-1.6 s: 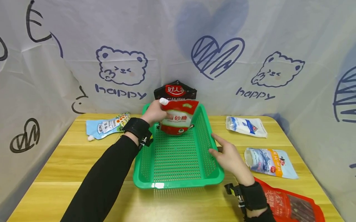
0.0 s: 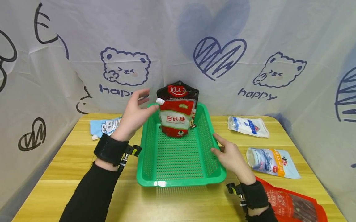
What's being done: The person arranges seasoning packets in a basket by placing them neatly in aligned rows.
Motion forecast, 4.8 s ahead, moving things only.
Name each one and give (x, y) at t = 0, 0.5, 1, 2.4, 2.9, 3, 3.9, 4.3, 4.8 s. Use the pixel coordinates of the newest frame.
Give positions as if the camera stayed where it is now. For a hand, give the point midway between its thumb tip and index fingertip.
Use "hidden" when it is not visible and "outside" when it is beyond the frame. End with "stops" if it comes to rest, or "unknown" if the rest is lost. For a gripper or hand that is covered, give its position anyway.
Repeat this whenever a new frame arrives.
red dried chili packet: (289, 203) (289, 203) (289, 203) (289, 203) (280, 204) (280, 204) (273, 182) (255, 156) (230, 137)
left hand: (153, 100) (139, 125) (144, 135) stops
right hand: (209, 139) (210, 139) (211, 140) (263, 173) (261, 183) (261, 185) (260, 165) (248, 145) (226, 129)

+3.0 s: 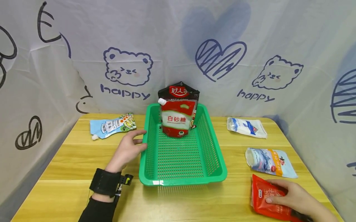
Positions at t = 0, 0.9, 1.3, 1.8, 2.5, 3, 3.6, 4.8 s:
red dried chili packet: (280, 201) (273, 179) (257, 154) (235, 135) (208, 138) (199, 144) (197, 147) (194, 142)
left hand: (146, 136) (146, 136) (146, 137) (146, 136) (160, 131) (178, 138) (181, 143) (174, 135)
right hand: (260, 184) (259, 164) (248, 144) (228, 129) (200, 135) (189, 143) (187, 145) (192, 141)

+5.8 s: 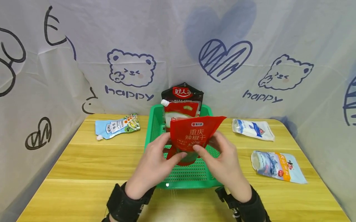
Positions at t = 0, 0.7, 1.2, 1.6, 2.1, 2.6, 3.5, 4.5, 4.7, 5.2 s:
red dried chili packet: (192, 139) (191, 148) (190, 151) (190, 144) (186, 132) (182, 131) stops
left hand: (183, 143) (178, 149) (179, 151) (169, 143) (152, 137) (152, 139) stops
right hand: (196, 137) (203, 138) (204, 143) (203, 134) (190, 120) (182, 118) (186, 113) (214, 130) (212, 134) (213, 135)

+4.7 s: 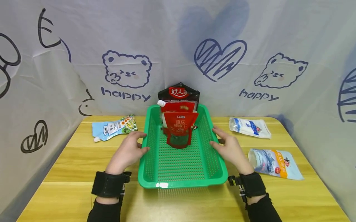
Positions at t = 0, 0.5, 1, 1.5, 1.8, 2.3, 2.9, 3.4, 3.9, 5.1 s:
light blue Heinz salad dressing pouch: (115, 128) (115, 128) (115, 128) (115, 128) (115, 127) (115, 129) (117, 131) (119, 126) (126, 121) (166, 133)
left hand: (148, 140) (148, 140) (133, 123) (127, 124) (125, 126) (125, 126) (123, 128) (123, 124) (130, 118) (173, 132)

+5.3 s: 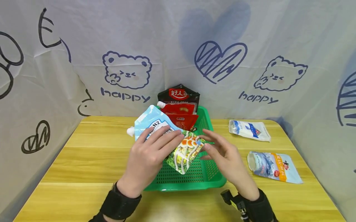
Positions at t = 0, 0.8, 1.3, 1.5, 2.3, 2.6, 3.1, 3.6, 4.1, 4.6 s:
light blue Heinz salad dressing pouch: (169, 138) (174, 138) (179, 129) (179, 128) (173, 129) (174, 130) (178, 143) (182, 154) (180, 151) (177, 142)
left hand: (176, 137) (178, 139) (155, 126) (156, 126) (165, 132) (166, 134) (166, 145) (171, 151) (171, 148) (154, 136)
right hand: (201, 136) (195, 139) (203, 135) (204, 135) (196, 139) (196, 139) (208, 136) (204, 145) (194, 137) (183, 128)

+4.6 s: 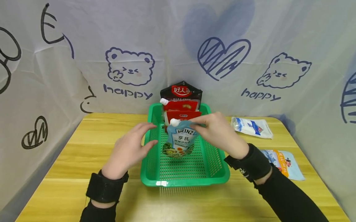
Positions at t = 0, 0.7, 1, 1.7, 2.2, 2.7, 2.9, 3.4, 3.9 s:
left hand: (157, 133) (150, 138) stops
right hand: (187, 125) (182, 125) (182, 126) (213, 108) (245, 110) (257, 128) (256, 132) (260, 137) (263, 128)

